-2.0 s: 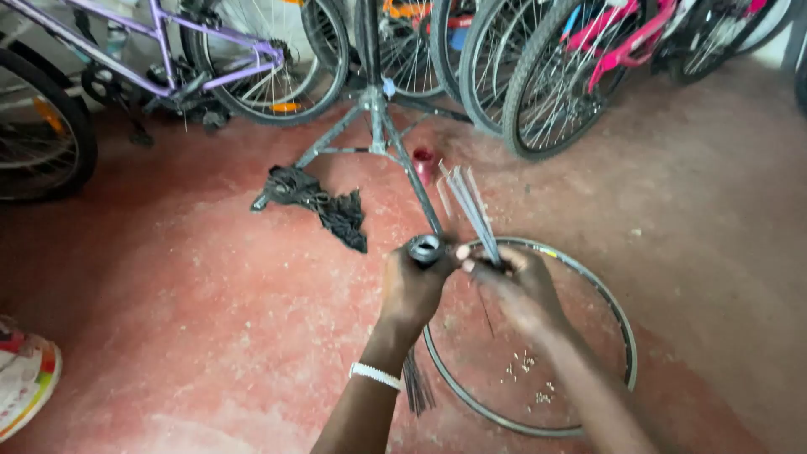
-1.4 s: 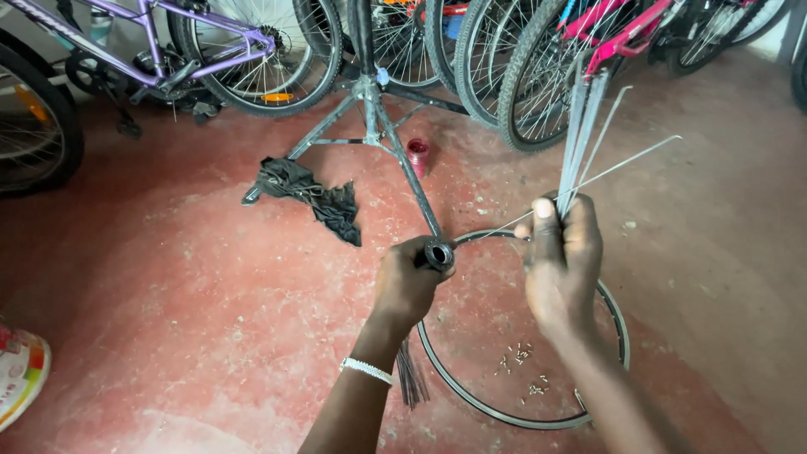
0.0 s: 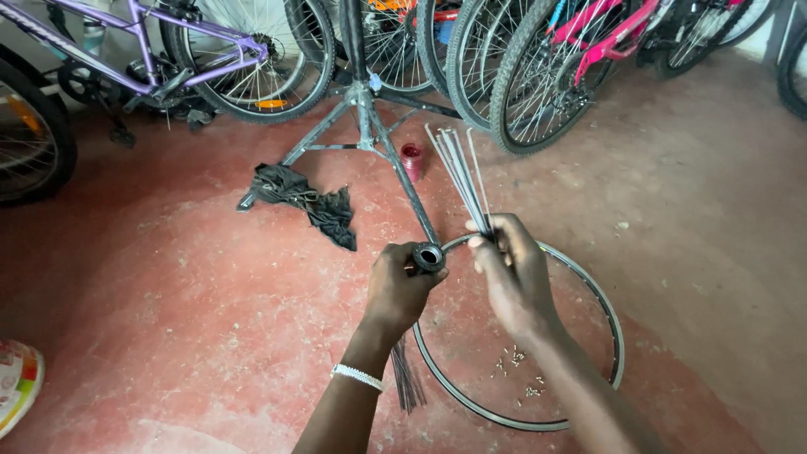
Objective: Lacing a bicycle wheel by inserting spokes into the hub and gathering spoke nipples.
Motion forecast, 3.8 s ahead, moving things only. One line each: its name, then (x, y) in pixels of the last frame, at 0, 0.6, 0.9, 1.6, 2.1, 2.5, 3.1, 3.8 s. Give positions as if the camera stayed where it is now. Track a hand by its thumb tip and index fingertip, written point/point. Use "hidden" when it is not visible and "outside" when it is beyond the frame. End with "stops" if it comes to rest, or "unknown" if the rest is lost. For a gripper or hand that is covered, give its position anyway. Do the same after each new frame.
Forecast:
black bicycle wheel hub: (427, 260) (430, 259) (439, 267) (456, 283) (434, 279) (440, 279) (451, 286) (454, 287)
bundle of metal spokes: (482, 222) (484, 232) (508, 244) (528, 238) (525, 249) (519, 243) (538, 212) (540, 206)
single metal spoke: hidden hidden hidden hidden (525, 238) (529, 228) (537, 208) (542, 201)
left hand: (445, 275)/(431, 258) (448, 276)/(445, 264) (459, 286)/(454, 269) (484, 308)/(484, 299) (471, 289)/(461, 291) (476, 298)/(467, 288) (472, 311)/(462, 297) (486, 308)/(464, 288)
right hand: (478, 241)/(469, 231) (478, 240)/(474, 243) (506, 223)/(497, 231) (535, 216)/(523, 221) (518, 233)/(508, 245) (503, 235)/(498, 253) (525, 210)/(513, 217) (527, 211)/(512, 218)

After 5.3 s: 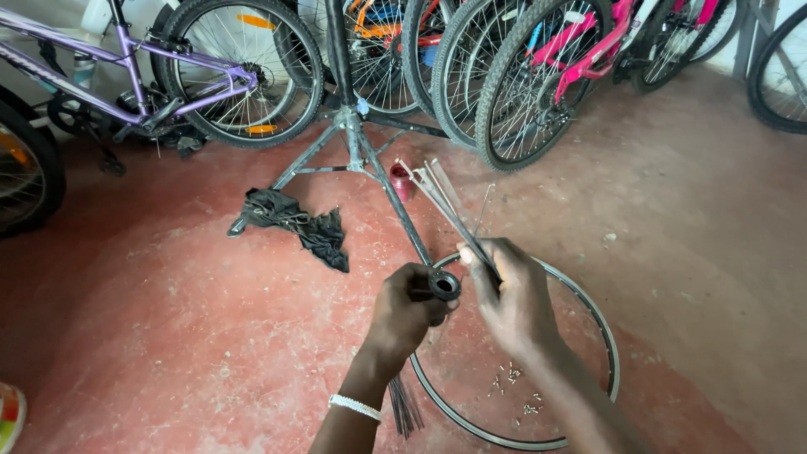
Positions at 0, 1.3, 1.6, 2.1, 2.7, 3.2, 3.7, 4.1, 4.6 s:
black bicycle wheel hub: (443, 286) (441, 288) (443, 291) (448, 293) (440, 280) (446, 289) (449, 292) (453, 295) (454, 298)
bundle of metal spokes: (472, 242) (543, 235) (531, 236) (519, 235) (509, 235) (521, 254) (553, 252) (560, 241) (566, 235)
single metal spoke: hidden (503, 249) (532, 212) (522, 214) hidden hidden hidden hidden hidden
left hand: (459, 306)/(444, 281) (453, 311)/(445, 283) (455, 310)/(447, 283) (456, 313)/(452, 286) (454, 300)/(444, 277) (447, 306)/(448, 283) (447, 311)/(453, 285) (454, 312)/(460, 289) (455, 314)/(462, 291)
right hand: (465, 254)/(464, 256) (517, 228)/(511, 234) (505, 229)/(501, 247) (489, 232)/(489, 251) (500, 238)/(490, 256) (513, 245)/(504, 243) (553, 233)/(552, 231) (544, 230)/(547, 224) (549, 226)/(547, 225)

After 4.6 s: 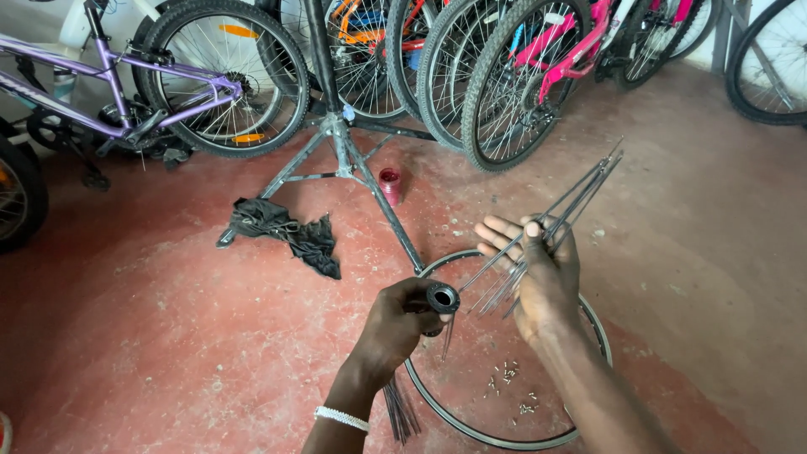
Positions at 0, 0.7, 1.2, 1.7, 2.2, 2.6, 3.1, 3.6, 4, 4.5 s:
black bicycle wheel hub: (441, 300) (451, 314) (446, 315) (439, 307) (435, 293) (440, 296) (434, 289) (425, 285) (433, 297) (421, 290)
bundle of metal spokes: (547, 233) (512, 226) (512, 226) (504, 232) (473, 244) (478, 245) (461, 250) (484, 234) (496, 229) (510, 240)
single metal spoke: hidden hidden hidden hidden hidden hidden (449, 368) (470, 366) stops
left hand: (442, 316)/(449, 293) (448, 333)/(457, 310) (445, 335)/(452, 312) (442, 320)/(452, 306) (436, 306)/(439, 284) (443, 305)/(450, 294) (438, 297)/(438, 283) (431, 303)/(423, 280) (441, 312)/(437, 293) (432, 306)/(420, 282)
right hand: (530, 225)/(529, 225) (497, 234)/(496, 237) (494, 239)/(489, 232) (488, 242)/(476, 234) (464, 261)/(455, 245) (468, 256)/(457, 247) (454, 267)/(452, 258) (476, 245)/(463, 245) (498, 255)/(499, 243) (488, 250)/(488, 246)

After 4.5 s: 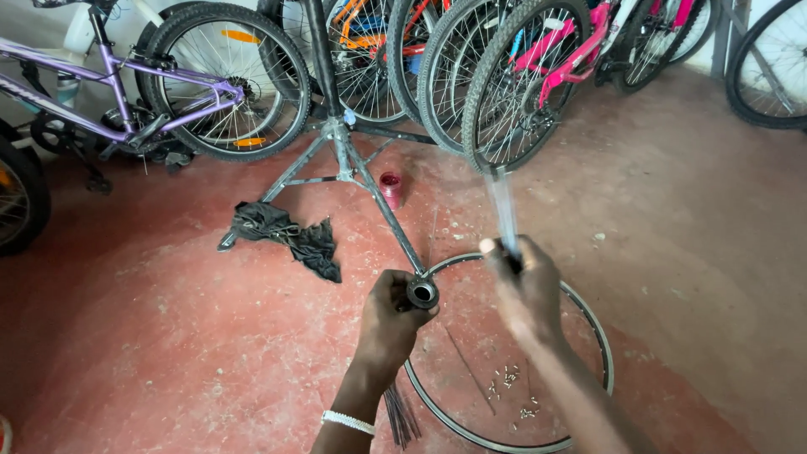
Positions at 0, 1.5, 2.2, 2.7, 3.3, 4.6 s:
black bicycle wheel hub: (421, 294) (422, 272) (426, 268) (426, 278) stops
bundle of metal spokes: (509, 245) (465, 272) (465, 269) (505, 257) (495, 287) (492, 289)
single metal spoke: (470, 371) (436, 250) (465, 323) (484, 274) (480, 243) (469, 319)
left hand: (431, 310)/(420, 286) (444, 266)/(438, 275) (444, 262)/(439, 270) (441, 296)/(439, 263) (432, 306)/(443, 271) (433, 304)/(451, 267)
right hand: (488, 254)/(488, 250) (457, 281)/(468, 283) (454, 278)/(470, 274) (494, 260)/(481, 249) (476, 291)/(478, 260) (463, 289)/(458, 284)

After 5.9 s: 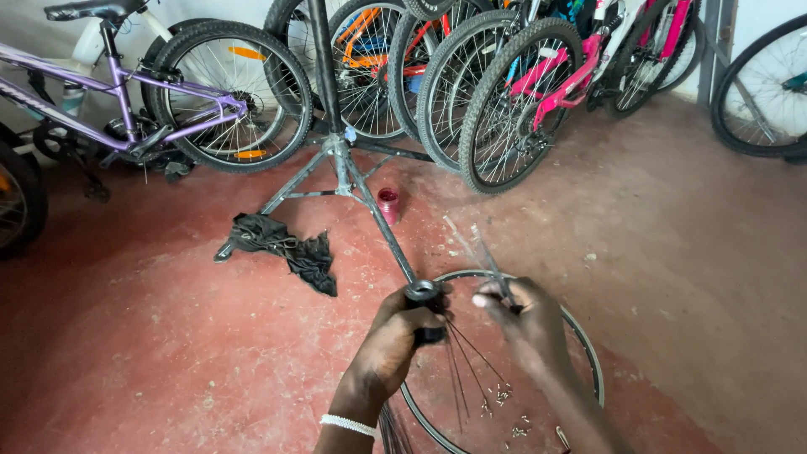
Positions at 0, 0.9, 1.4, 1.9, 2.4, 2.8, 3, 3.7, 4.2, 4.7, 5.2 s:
black bicycle wheel hub: (424, 300) (433, 304) (436, 305) (436, 303) (440, 313) (431, 302) (420, 298) (417, 306) (413, 305) (423, 306) (421, 306)
bundle of metal spokes: (502, 288) (540, 269) (484, 282) (490, 272) (477, 284) (467, 275) (470, 268) (459, 285) (456, 300) (517, 264) (513, 261)
single metal spoke: hidden (531, 231) (453, 261) (450, 255) hidden hidden hidden hidden hidden hidden hidden
single metal spoke: hidden hidden hidden hidden hidden hidden hidden hidden (456, 342) (513, 258) (519, 256)
left hand: (433, 320)/(448, 289) (454, 321)/(454, 302) (457, 323)/(449, 299) (458, 322)/(443, 296) (458, 335)/(451, 315) (452, 316)/(446, 295) (440, 306)/(433, 295) (441, 295)/(438, 289) (438, 294)/(435, 290) (450, 323)/(443, 297) (447, 324)/(438, 297)
right hand: (477, 304)/(482, 293) (501, 270)/(503, 253) (460, 288)/(456, 281) (466, 285)/(460, 274) (458, 296)/(454, 294) (462, 294)/(457, 286) (470, 281)/(458, 288) (463, 297)/(452, 300) (451, 327)/(457, 328) (497, 266)/(489, 270) (495, 269)/(485, 276)

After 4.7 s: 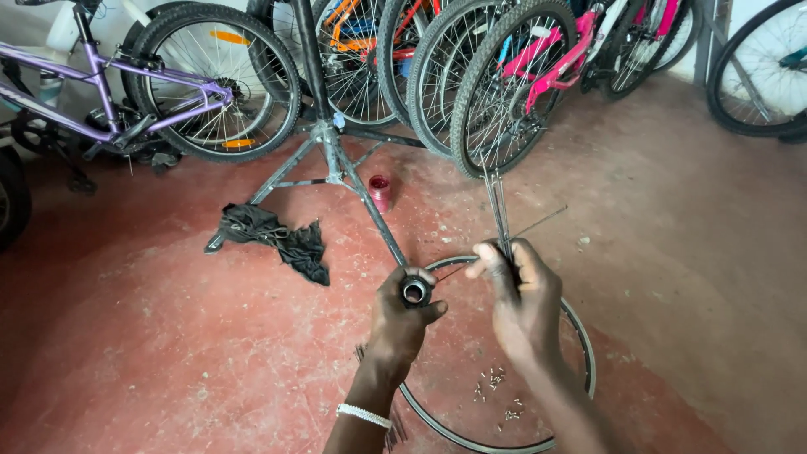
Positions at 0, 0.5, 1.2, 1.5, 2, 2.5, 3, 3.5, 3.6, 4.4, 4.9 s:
bundle of metal spokes: (506, 250) (501, 246) (431, 276) (456, 271) (460, 267) (449, 273) (475, 256) (527, 246) (529, 249) (437, 278) (469, 257)
single metal spoke: hidden hidden hidden hidden hidden (430, 266) (445, 290) (514, 237) (518, 238) hidden hidden
left hand: (441, 309)/(433, 283) (439, 310)/(430, 284) (447, 320)/(440, 298) (451, 311)/(443, 285) (454, 299)/(435, 274) (431, 277)/(438, 276) (426, 273)/(430, 274) (434, 301)/(415, 275) (435, 301)/(420, 276) (445, 306)/(433, 280) (431, 294)/(417, 267)
right hand: (486, 252)/(478, 256) (484, 254)/(473, 262) (432, 291)/(434, 285) (437, 296)/(443, 262) (457, 279)/(451, 274) (451, 289)/(440, 289) (471, 273)/(473, 279) (504, 247)/(490, 245) (507, 245)/(489, 246) (444, 294)/(436, 276) (463, 269)/(462, 275)

